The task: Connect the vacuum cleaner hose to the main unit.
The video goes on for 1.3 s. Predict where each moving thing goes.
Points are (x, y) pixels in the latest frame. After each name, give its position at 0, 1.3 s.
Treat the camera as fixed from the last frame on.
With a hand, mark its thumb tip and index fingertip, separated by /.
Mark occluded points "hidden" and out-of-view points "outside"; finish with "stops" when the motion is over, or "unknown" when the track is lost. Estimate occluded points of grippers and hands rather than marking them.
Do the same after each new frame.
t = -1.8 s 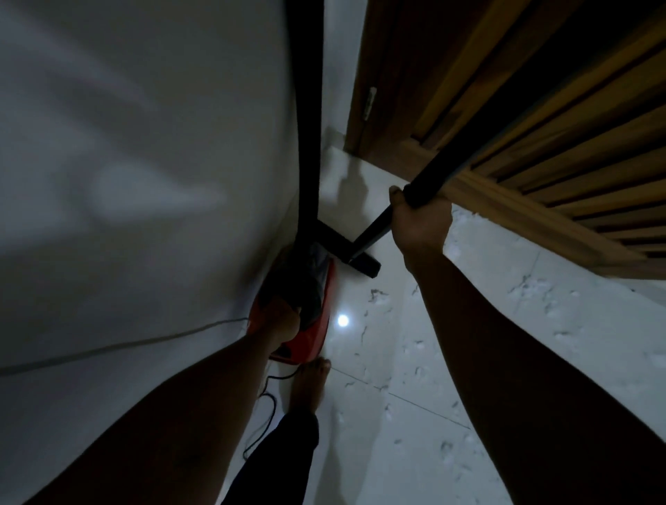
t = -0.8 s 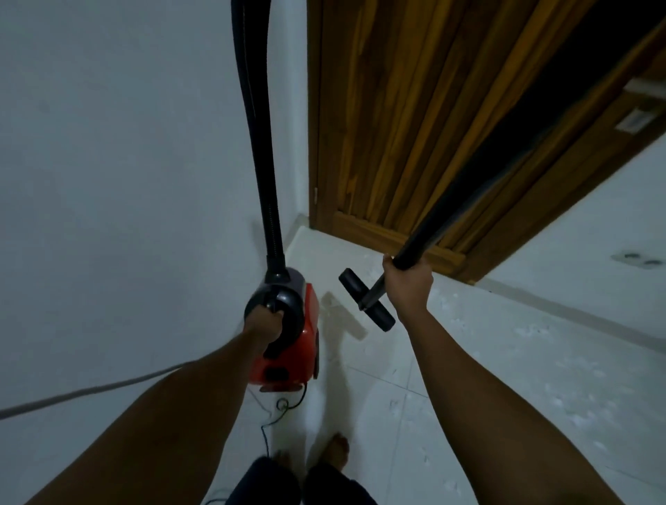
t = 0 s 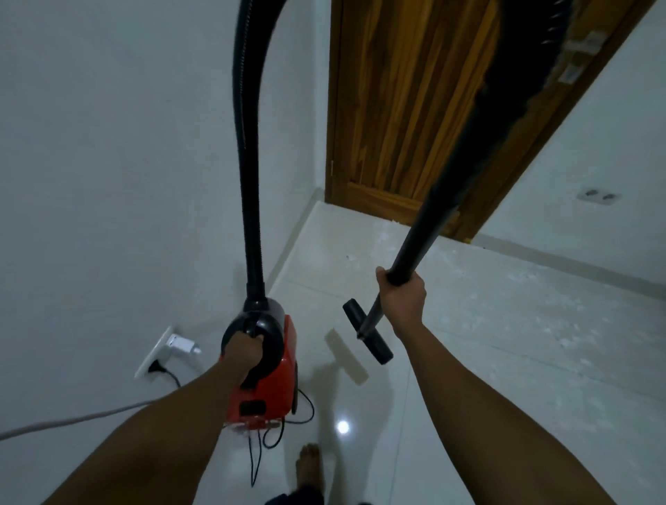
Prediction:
red and black vacuum cleaner main unit: (262, 364) (273, 466)
black vacuum rod with floor nozzle: (393, 283) (341, 411)
black ribbed vacuum hose: (248, 62) (259, 294)
left hand: (260, 336)/(255, 346) (272, 447)/(268, 449)
right hand: (380, 267)/(386, 273) (333, 404)/(336, 408)

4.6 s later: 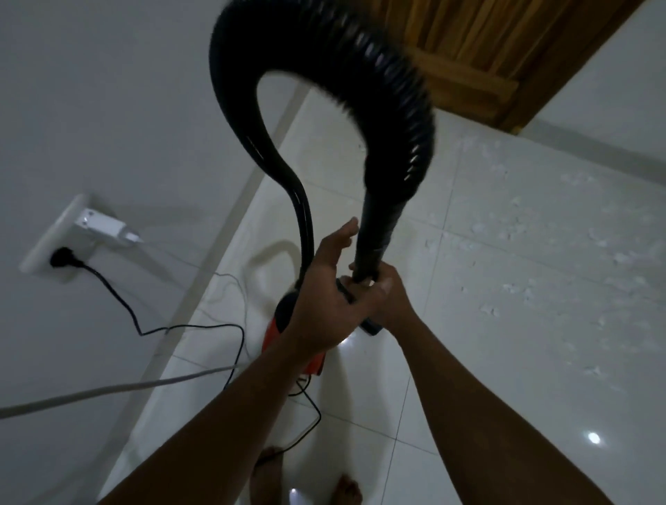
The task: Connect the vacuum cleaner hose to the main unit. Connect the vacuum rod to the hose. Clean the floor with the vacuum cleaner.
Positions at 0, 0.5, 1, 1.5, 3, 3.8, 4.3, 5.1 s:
black vacuum rod with floor nozzle: (366, 269) (368, 349) (366, 416) (350, 439) (416, 187) (409, 101) (413, 55) (424, 39)
black ribbed vacuum hose: (271, 36) (178, 224) (106, 268) outside (239, 210) (247, 63) (267, 19) (289, 11)
left hand: (384, 278)/(360, 235) (384, 386)/(312, 291) outside/(235, 396) outside (443, 248)/(422, 221) (418, 106)/(410, 88) (401, 45)/(398, 36) (409, 18)/(405, 14)
right hand: (342, 277)/(350, 273) (338, 326)/(293, 325) (340, 395)/(314, 404) (299, 479)/outside (398, 220)/(396, 236) (397, 127)/(396, 136) (396, 78)/(400, 88) (409, 61)/(411, 69)

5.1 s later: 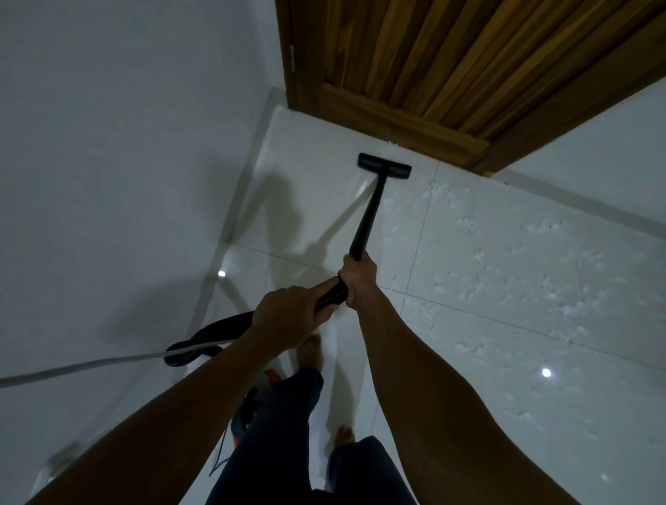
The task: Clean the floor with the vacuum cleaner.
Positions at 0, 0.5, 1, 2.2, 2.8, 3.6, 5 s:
black vacuum rod with floor nozzle: (366, 223) (358, 203) (355, 209) (409, 401) outside outside (425, 444)
black ribbed vacuum hose: (203, 339) (215, 315) (203, 326) outside outside outside outside
left hand: (333, 299)/(333, 268) (332, 268)/(333, 243) (326, 280)/(329, 255) outside outside outside outside
right hand: (348, 259)/(354, 250) (343, 231)/(350, 225) (339, 241)/(346, 231) (396, 455)/(397, 424) outside outside (412, 484)/(412, 464)

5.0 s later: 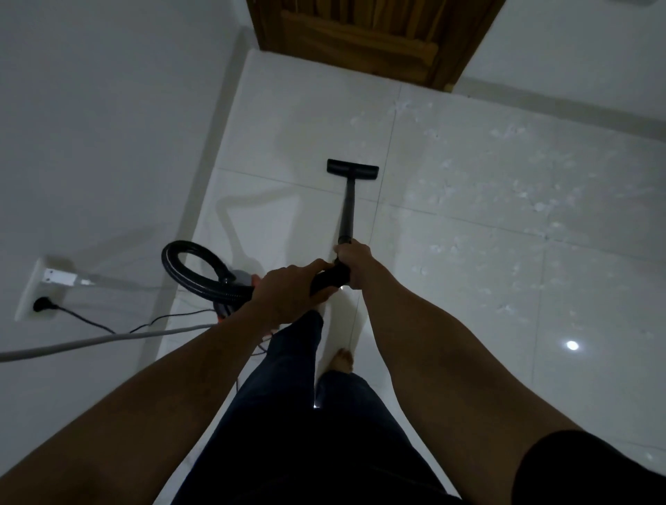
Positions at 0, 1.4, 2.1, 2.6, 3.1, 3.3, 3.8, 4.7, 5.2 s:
black vacuum rod with floor nozzle: (347, 219) (372, 57) (381, 52) (370, 45) (349, 115) (341, 161) (335, 230) (322, 426) (324, 421)
black ribbed vacuum hose: (173, 266) (250, 90) (261, 67) (255, 66) (194, 134) (172, 165) (175, 249) (133, 470) (135, 486)
left hand: (335, 284)/(327, 263) (348, 84)/(341, 82) (354, 63)/(347, 65) (340, 62)/(336, 56) (314, 144)/(313, 133) (304, 192)/(305, 176) (308, 304)/(311, 277) outside outside
right hand: (336, 249)/(342, 246) (355, 88)/(365, 87) (360, 81)/(373, 82) (347, 74)/(359, 75) (324, 144)/(333, 148) (320, 194)/(324, 199) (320, 267)/(327, 268) (301, 470)/(304, 451) (288, 459)/(306, 441)

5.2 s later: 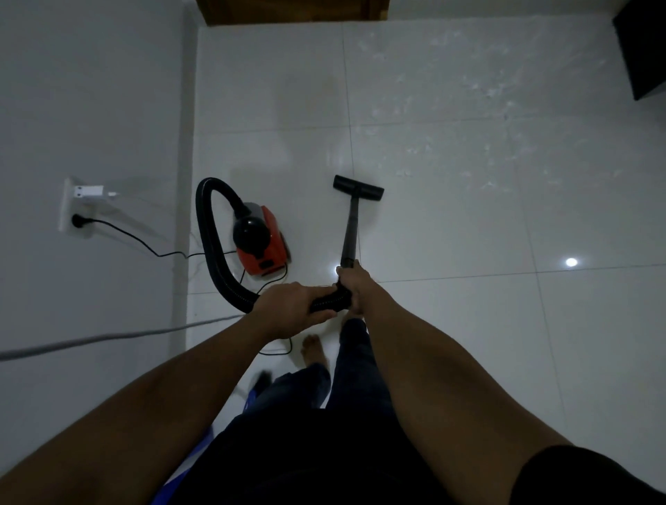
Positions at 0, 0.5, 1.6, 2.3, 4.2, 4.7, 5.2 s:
black vacuum rod with floor nozzle: (350, 237) (367, 196) (357, 80) (375, 12) (351, 83) (370, 123) (397, 226)
black ribbed vacuum hose: (208, 235) (246, 179) (232, 73) (269, 9) (229, 46) (239, 100) (255, 176)
left hand: (335, 309)/(338, 280) (366, 257)/(368, 240) (358, 106)/(354, 116) (379, 19)/(375, 35) (345, 88)/(347, 91) (354, 166)/(355, 163) (369, 289)/(375, 276)
right hand: (328, 273)/(339, 266) (357, 237)/(360, 234) (353, 113)/(359, 113) (372, 41)/(379, 42) (342, 112)/(354, 119) (358, 156)/(366, 157) (377, 260)/(383, 257)

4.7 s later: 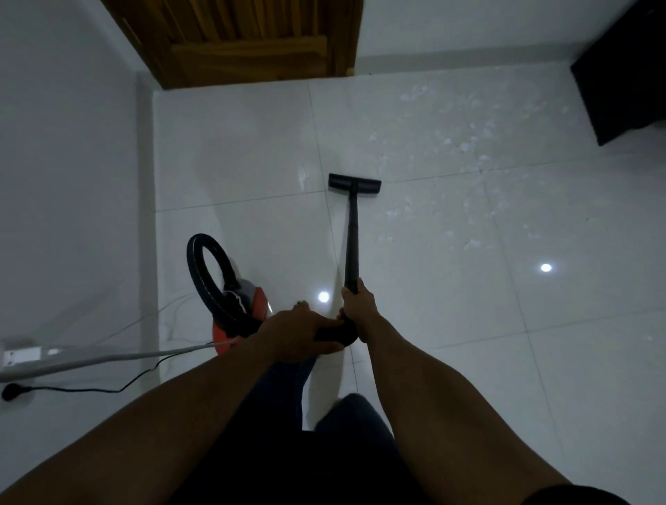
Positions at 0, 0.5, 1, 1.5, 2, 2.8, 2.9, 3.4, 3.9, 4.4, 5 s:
black vacuum rod with floor nozzle: (352, 246) (393, 367) (398, 361) (402, 291) (392, 219) (394, 111) (392, 103) (370, 63) (358, 48) (386, 83) (419, 163)
black ribbed vacuum hose: (199, 276) (224, 390) (243, 392) (260, 313) (262, 240) (318, 134) (315, 128) (302, 76) (291, 62) (312, 103) (327, 178)
left hand: (342, 344)/(341, 322) outside/(378, 474) (384, 496)/(382, 459) (399, 392)/(395, 364) (403, 286)/(398, 275) (427, 134)/(420, 137) (419, 128)/(413, 132) (386, 70)/(378, 80) (368, 58)/(363, 68) (408, 103)/(399, 106) (450, 211)/(441, 207)
right hand: (342, 289)/(350, 279) (375, 415)/(380, 400) (382, 404)/(388, 389) (390, 333)/(396, 322) (382, 259)/(386, 258) (394, 145)/(398, 142) (391, 135)/(396, 133) (367, 92)/(371, 94) (356, 78)/(363, 78) (384, 113)/(389, 111) (416, 199)/(420, 194)

